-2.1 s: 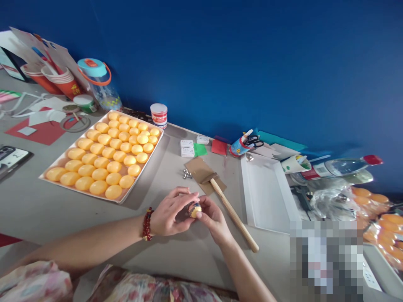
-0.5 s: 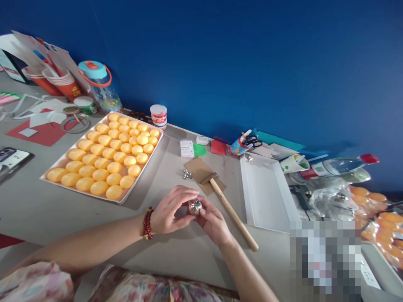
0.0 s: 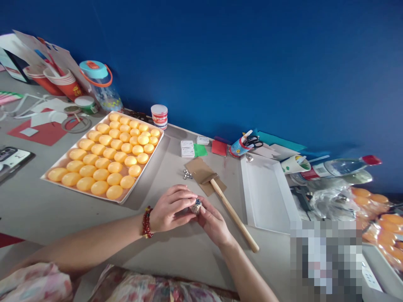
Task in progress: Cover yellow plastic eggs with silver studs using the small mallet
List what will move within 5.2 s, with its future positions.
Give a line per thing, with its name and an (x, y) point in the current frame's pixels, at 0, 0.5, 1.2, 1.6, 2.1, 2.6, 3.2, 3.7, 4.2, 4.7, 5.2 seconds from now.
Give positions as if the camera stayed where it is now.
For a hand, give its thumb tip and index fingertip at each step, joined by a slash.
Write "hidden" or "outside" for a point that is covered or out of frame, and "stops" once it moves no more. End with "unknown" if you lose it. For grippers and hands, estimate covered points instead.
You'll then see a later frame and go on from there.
yellow egg with silver studs: (196, 206) (189, 197) (181, 185) (183, 188) (188, 193) (193, 196) (192, 200) (194, 203) (193, 198) stops
silver stud: hidden hidden hidden (194, 181) (202, 200) (199, 204) (200, 196) (201, 194) (204, 196) (195, 203) (195, 202)
left hand: (194, 214)/(199, 205) (188, 200)/(193, 189) (176, 181)/(184, 177) (179, 184)/(186, 179) (184, 189)/(192, 185) (191, 202)/(197, 185) (189, 204)/(196, 192) (191, 208)/(199, 195) (191, 205)/(197, 190) stops
right hand: (201, 207)/(192, 199) (200, 203)/(192, 197) (193, 179)/(191, 180) (199, 183)/(197, 184) (202, 198)/(205, 198) (201, 203)/(203, 202) (202, 198)/(203, 197) (203, 196)/(205, 194) (207, 196)/(207, 198) (197, 205)/(197, 207) (197, 204)/(197, 206)

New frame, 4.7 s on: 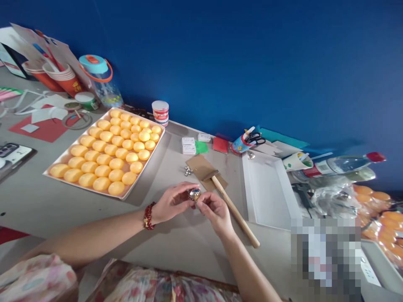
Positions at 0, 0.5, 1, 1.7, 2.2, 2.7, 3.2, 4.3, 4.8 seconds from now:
yellow egg with silver studs: (195, 195) (194, 194) (193, 194) (193, 194) (193, 195) (193, 195) (192, 194) (193, 190) (186, 179)
left hand: (194, 202)/(201, 187) (194, 201)/(200, 188) (193, 196)/(199, 190) (193, 196)/(198, 191) (192, 196)/(198, 190) (193, 195)/(198, 190) (193, 195)/(197, 190) (189, 192)/(195, 184) (188, 185)/(189, 174)
right hand: (199, 202)/(199, 204) (199, 200)/(199, 203) (198, 200)/(199, 203) (198, 200)/(198, 204) (198, 200)/(198, 203) (198, 200)/(198, 203) (198, 199)/(198, 204) (218, 190)/(221, 187) (221, 192)/(218, 191)

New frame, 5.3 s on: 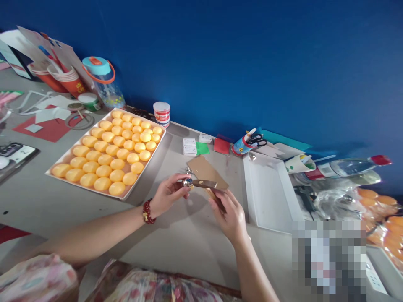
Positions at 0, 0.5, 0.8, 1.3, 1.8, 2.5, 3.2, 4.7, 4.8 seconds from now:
yellow egg with silver studs: (187, 184) (188, 184) (186, 183) (187, 187) (194, 202) (194, 208) (194, 209) (179, 196) (179, 197)
small wooden-handled mallet: (221, 207) (222, 208) (219, 207) (231, 204) stops
left hand: (190, 188)/(191, 177) (190, 188)/(192, 178) (190, 188)/(191, 177) (185, 189)/(190, 180) (191, 199)/(198, 195) (192, 198)/(203, 201) (192, 197)/(200, 209) (179, 180)/(189, 198) (179, 180)/(189, 198)
right hand: (211, 199)/(208, 192) (212, 199)/(208, 193) (211, 199)/(207, 193) (221, 191)/(219, 184) (191, 213)/(197, 190) (186, 214)/(190, 198) (183, 215)/(192, 198) (195, 193)/(190, 181) (193, 190)/(188, 178)

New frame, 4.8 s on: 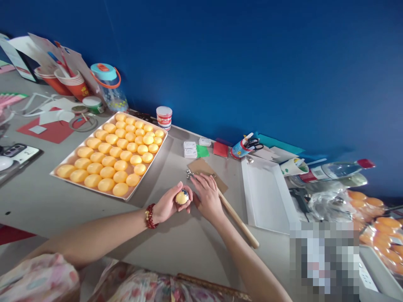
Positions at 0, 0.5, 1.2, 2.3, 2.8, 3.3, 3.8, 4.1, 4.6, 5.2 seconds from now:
yellow egg with silver studs: (182, 197) (184, 198) (185, 201) (180, 191) (193, 192) stops
left hand: (182, 181)/(191, 198) (184, 184)/(194, 198) (187, 188)/(193, 203) (179, 182)/(188, 189) (190, 193)/(195, 186) (195, 199)/(198, 187) stops
right hand: (194, 192)/(190, 180) (197, 189)/(190, 181) (199, 189)/(195, 191) (197, 200)/(192, 200) (200, 196)/(203, 195) (202, 199)/(202, 200) stops

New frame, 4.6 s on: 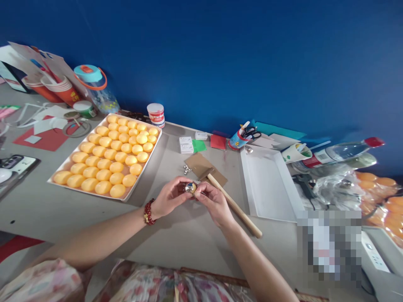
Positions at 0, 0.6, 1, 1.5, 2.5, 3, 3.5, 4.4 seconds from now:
yellow egg with silver studs: (191, 188) (191, 188) (191, 189) (191, 190) (188, 184) (186, 180) stops
small wooden-handled mallet: (227, 198) (227, 198) (227, 198) (227, 198) (230, 196) (221, 203) stops
left hand: (190, 195)/(193, 184) (191, 195)/(193, 184) (192, 196)/(194, 184) (193, 198)/(194, 186) (188, 189)/(190, 178) (187, 184)/(187, 174) stops
right hand: (197, 193)/(197, 195) (197, 192)/(198, 195) (197, 192)/(198, 197) (196, 194)/(198, 197) (222, 188)/(218, 183) (215, 198)/(208, 191) stops

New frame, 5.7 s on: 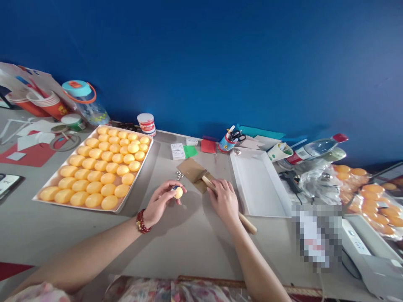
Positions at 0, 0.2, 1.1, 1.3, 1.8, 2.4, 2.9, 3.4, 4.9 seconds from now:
yellow egg with silver studs: (178, 192) (170, 187) (177, 188) (179, 186) (183, 191) stops
silver stud: hidden hidden hidden (189, 188) (186, 198) stops
left hand: (176, 190)/(181, 187) (169, 184)/(174, 183) (173, 186)/(179, 179) (176, 189)/(181, 179) (184, 199)/(186, 183) stops
right hand: (211, 188)/(210, 181) (204, 191)/(200, 186) (188, 188)/(185, 191) (191, 189)/(190, 191) (189, 197)/(189, 200) (187, 199)/(188, 200) (190, 197)/(190, 200) (187, 200)/(186, 202) (189, 199)/(190, 201)

